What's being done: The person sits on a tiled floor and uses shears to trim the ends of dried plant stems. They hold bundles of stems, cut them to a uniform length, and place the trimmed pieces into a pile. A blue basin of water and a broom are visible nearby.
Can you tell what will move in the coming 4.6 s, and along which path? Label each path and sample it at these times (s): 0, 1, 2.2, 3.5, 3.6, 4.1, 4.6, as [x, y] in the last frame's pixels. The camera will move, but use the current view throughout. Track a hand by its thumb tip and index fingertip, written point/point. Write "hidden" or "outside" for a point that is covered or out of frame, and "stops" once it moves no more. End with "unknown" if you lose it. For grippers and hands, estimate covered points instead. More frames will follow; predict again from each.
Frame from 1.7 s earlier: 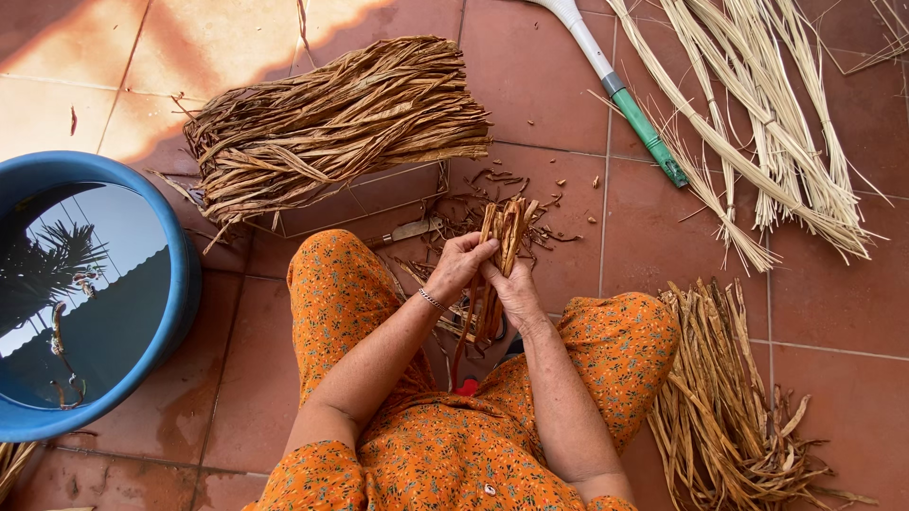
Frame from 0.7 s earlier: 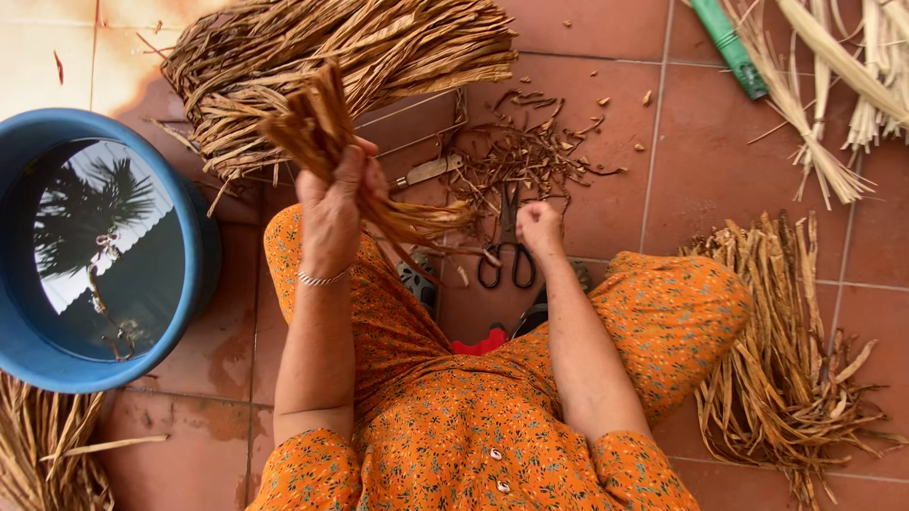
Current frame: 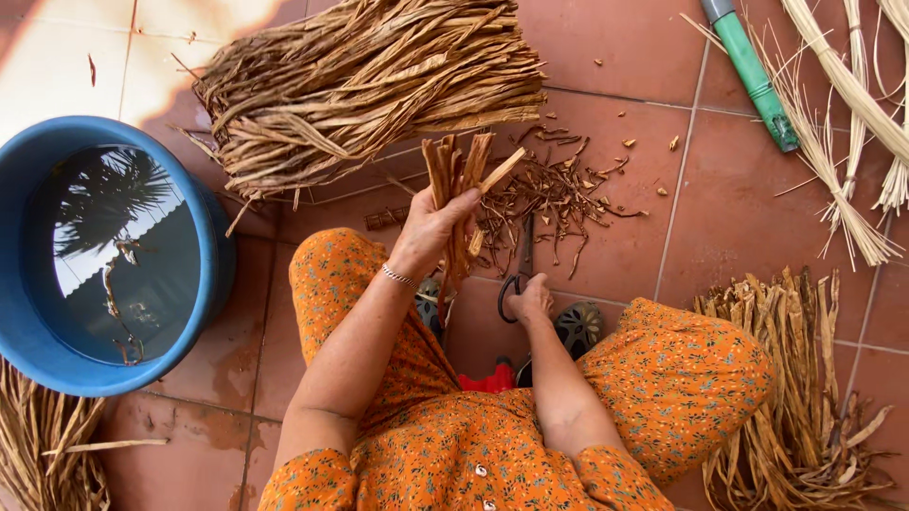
small bundle of dried brown stems: [456, 213] [499, 244] stops
black-handled metal shears: [523, 270] [556, 280] [544, 289] stops
left hand: [473, 192]/[473, 197] [521, 239]/[518, 241] [526, 234]/[520, 232] [521, 228]/[523, 241] [523, 230]/[522, 240] [516, 224]/[523, 246] [520, 232]/[513, 247]
right hand: [513, 298]/[533, 280] [583, 290]/[541, 260] [550, 296]/[542, 262] [535, 302]/[537, 264] [532, 302]/[538, 264] [537, 299]/[529, 284] [538, 294]/[546, 259]

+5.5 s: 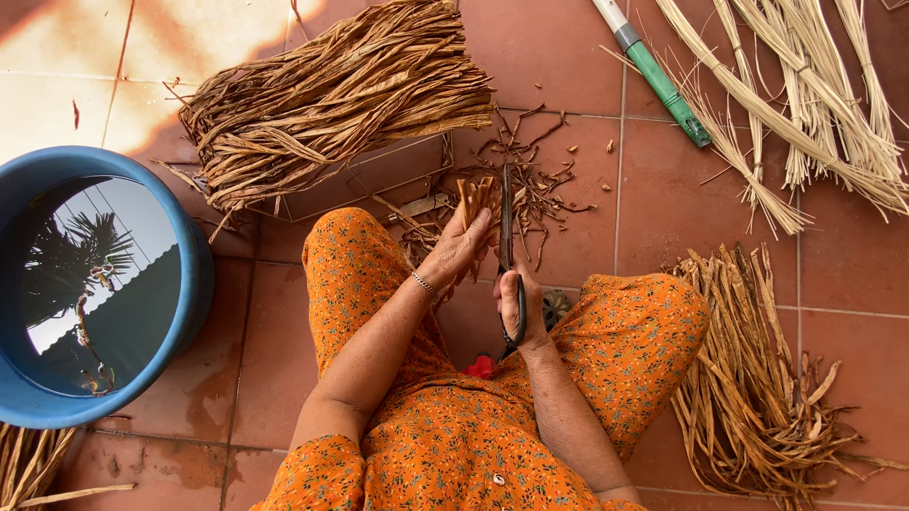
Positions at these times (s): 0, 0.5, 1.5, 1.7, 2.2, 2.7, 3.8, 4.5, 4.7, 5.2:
small bundle of dried brown stems: [472, 220] [475, 217] [479, 217] [482, 217] [479, 215] [476, 221] [453, 199] [382, 104] [399, 105] [411, 122]
black-handled metal shears: [507, 258] [508, 260] [503, 260] [509, 260] [506, 260] [508, 261] [529, 247] [491, 278] stops
left hand: [483, 212]/[487, 198] [488, 215]/[491, 191] [492, 231]/[474, 195] [488, 240]/[473, 193] [478, 239]/[466, 189] [485, 223]/[485, 197] [474, 202]/[477, 178] [439, 80]/[430, 47] [443, 55]/[452, 38] [400, 5]/[399, 46]
right hand: [511, 267]/[501, 264] [508, 269]/[517, 242] [496, 275]/[514, 241] [499, 266]/[515, 244] [494, 270]/[515, 243] [504, 272]/[514, 242] [516, 241]/[515, 257] [475, 298]/[491, 290] [473, 243]/[497, 219] [450, 227]/[452, 214]

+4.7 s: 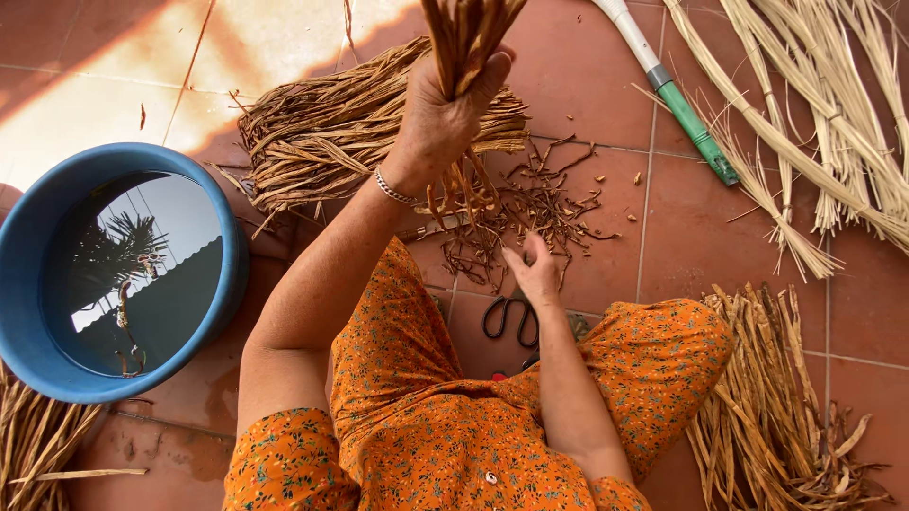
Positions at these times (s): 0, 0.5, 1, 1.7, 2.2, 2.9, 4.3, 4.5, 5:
small bundle of dried brown stems: [460, 106] [464, 128] [426, 177] [533, 223] [535, 210] [480, 183] [466, 179] [463, 186] [451, 190]
black-handled metal shears: [516, 295] [516, 295] [516, 295] [516, 295] [516, 295] [509, 304] [514, 304] [510, 299] [545, 261]
left hand: [504, 66]/[512, 53] [473, 22]/[466, 58] [322, 108]/[335, 117] [464, 153]/[387, 95] [533, 224]/[540, 219] [472, 181]/[480, 188] [464, 177]/[466, 183] [464, 183]/[466, 186] [455, 180]/[459, 182]
right hand: [503, 253]/[526, 234] [486, 230]/[488, 219] [578, 218]/[565, 211] [555, 210]/[551, 202] [556, 202]/[555, 184] [495, 315]/[514, 302] [504, 321]/[523, 308] [501, 311]/[523, 303] [557, 261]/[535, 256]

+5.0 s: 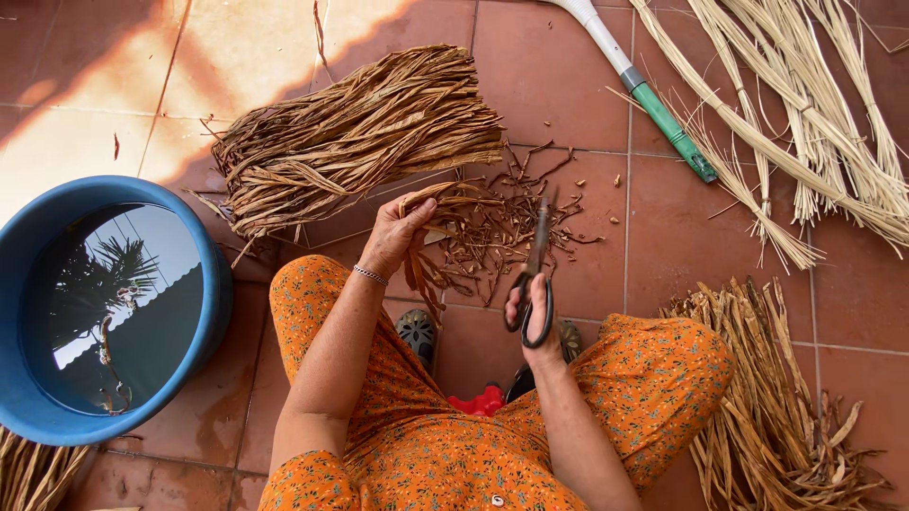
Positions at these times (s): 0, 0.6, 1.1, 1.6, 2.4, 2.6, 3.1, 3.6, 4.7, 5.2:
small bundle of dried brown stems: [429, 213] [441, 225] [434, 214] [428, 215] [416, 190] [411, 183] [413, 184] [388, 207] [380, 191] [386, 203]
black-handled metal shears: [534, 273] [498, 280] [533, 276] [474, 295] [519, 279] [491, 291] [457, 287] [481, 273] [480, 282] [483, 285]
left hand: [432, 202]/[436, 203] [452, 226]/[457, 220] [442, 215]/[448, 206] [430, 203]/[434, 203] [417, 189]/[423, 188] [401, 174]/[406, 174] [404, 180]/[411, 179] [370, 200]/[378, 203] [358, 179]/[368, 181] [369, 184]/[375, 188]
right hand: [544, 276]/[522, 271] [526, 291]/[482, 274] [543, 291]/[511, 272] [481, 312]/[466, 300] [530, 283]/[497, 279] [515, 294]/[475, 290] [501, 289]/[438, 286] [509, 284]/[468, 265] [520, 296]/[469, 274] [509, 290]/[465, 290]

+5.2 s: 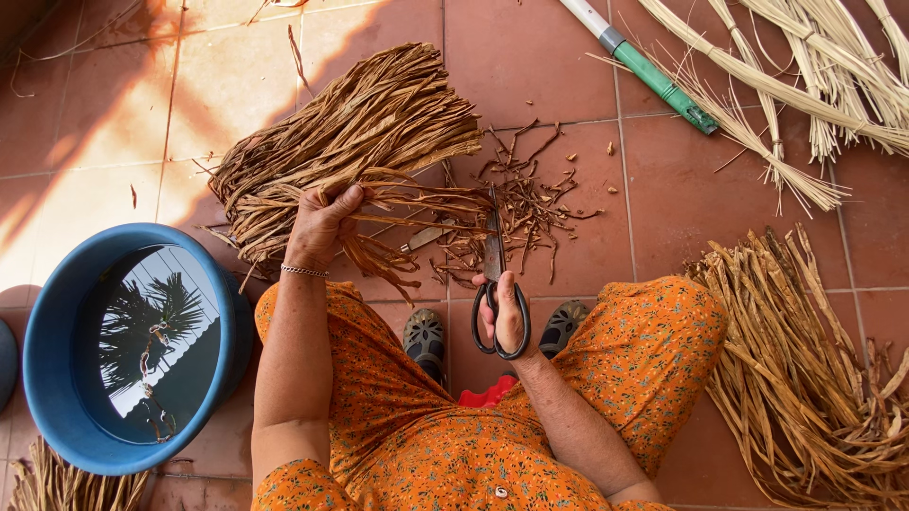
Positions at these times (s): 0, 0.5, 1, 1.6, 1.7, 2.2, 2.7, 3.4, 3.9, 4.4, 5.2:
small bundle of dried brown stems: [376, 202] [375, 183] [380, 175] [393, 186] [391, 184] [384, 184] [411, 195] [419, 191] [389, 168] [447, 188] [519, 190]
black-handled metal shears: [496, 273] [484, 272] [474, 273] [485, 263] [487, 266] [459, 281] [473, 258] [478, 272] [500, 283] [528, 281] [543, 297]
left hand: [357, 186]/[364, 189] [361, 173]/[366, 176] [368, 164]/[375, 163] [387, 175]/[389, 174] [384, 173]/[387, 174] [372, 158]/[380, 165] [412, 172]/[419, 177] [422, 176]/[428, 180] [378, 143]/[387, 139] [458, 177]/[469, 171] [515, 208]/[521, 171]
right hand: [512, 272]/[472, 278] [520, 270]/[461, 275] [504, 269]/[455, 282] [516, 259]/[466, 275] [515, 260]/[469, 277] [466, 284]/[454, 291] [456, 278]/[487, 239] [465, 277]/[484, 278] [485, 278]/[495, 290] [526, 297]/[543, 286] [518, 238]/[506, 251]

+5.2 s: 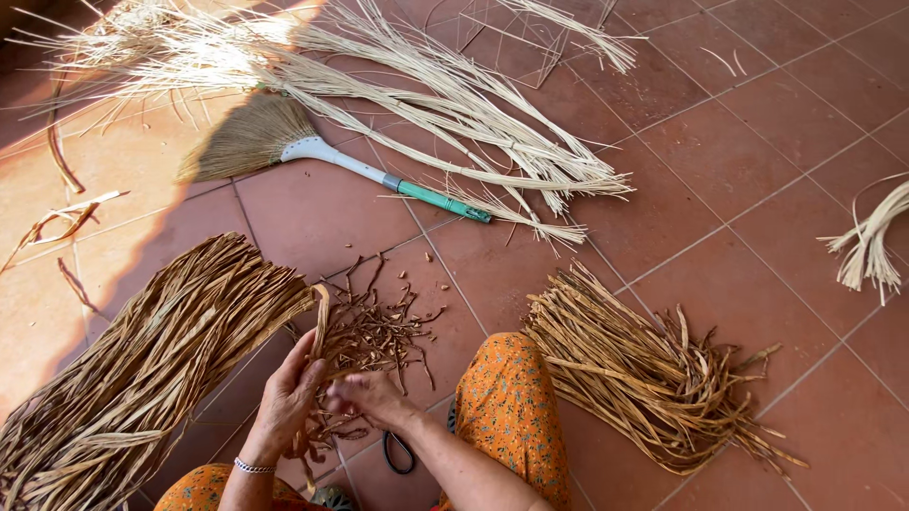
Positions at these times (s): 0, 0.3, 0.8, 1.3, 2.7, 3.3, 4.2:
small bundle of dried brown stems: [318, 348] [350, 343] [385, 348] [443, 317] [605, 417] [616, 435] hidden
left hand: [322, 364]/[314, 331] [342, 355]/[325, 314] [382, 374]/[355, 315] [395, 363]/[384, 323] [459, 391]/[451, 384] [474, 378]/[482, 348] [376, 419]/[377, 396]
right hand: [338, 388]/[335, 405] [379, 333]/[341, 340] [394, 330]/[370, 340] [465, 294]/[442, 302] [660, 415]/[660, 421] [680, 454]/[679, 459] [574, 388]/[612, 363]

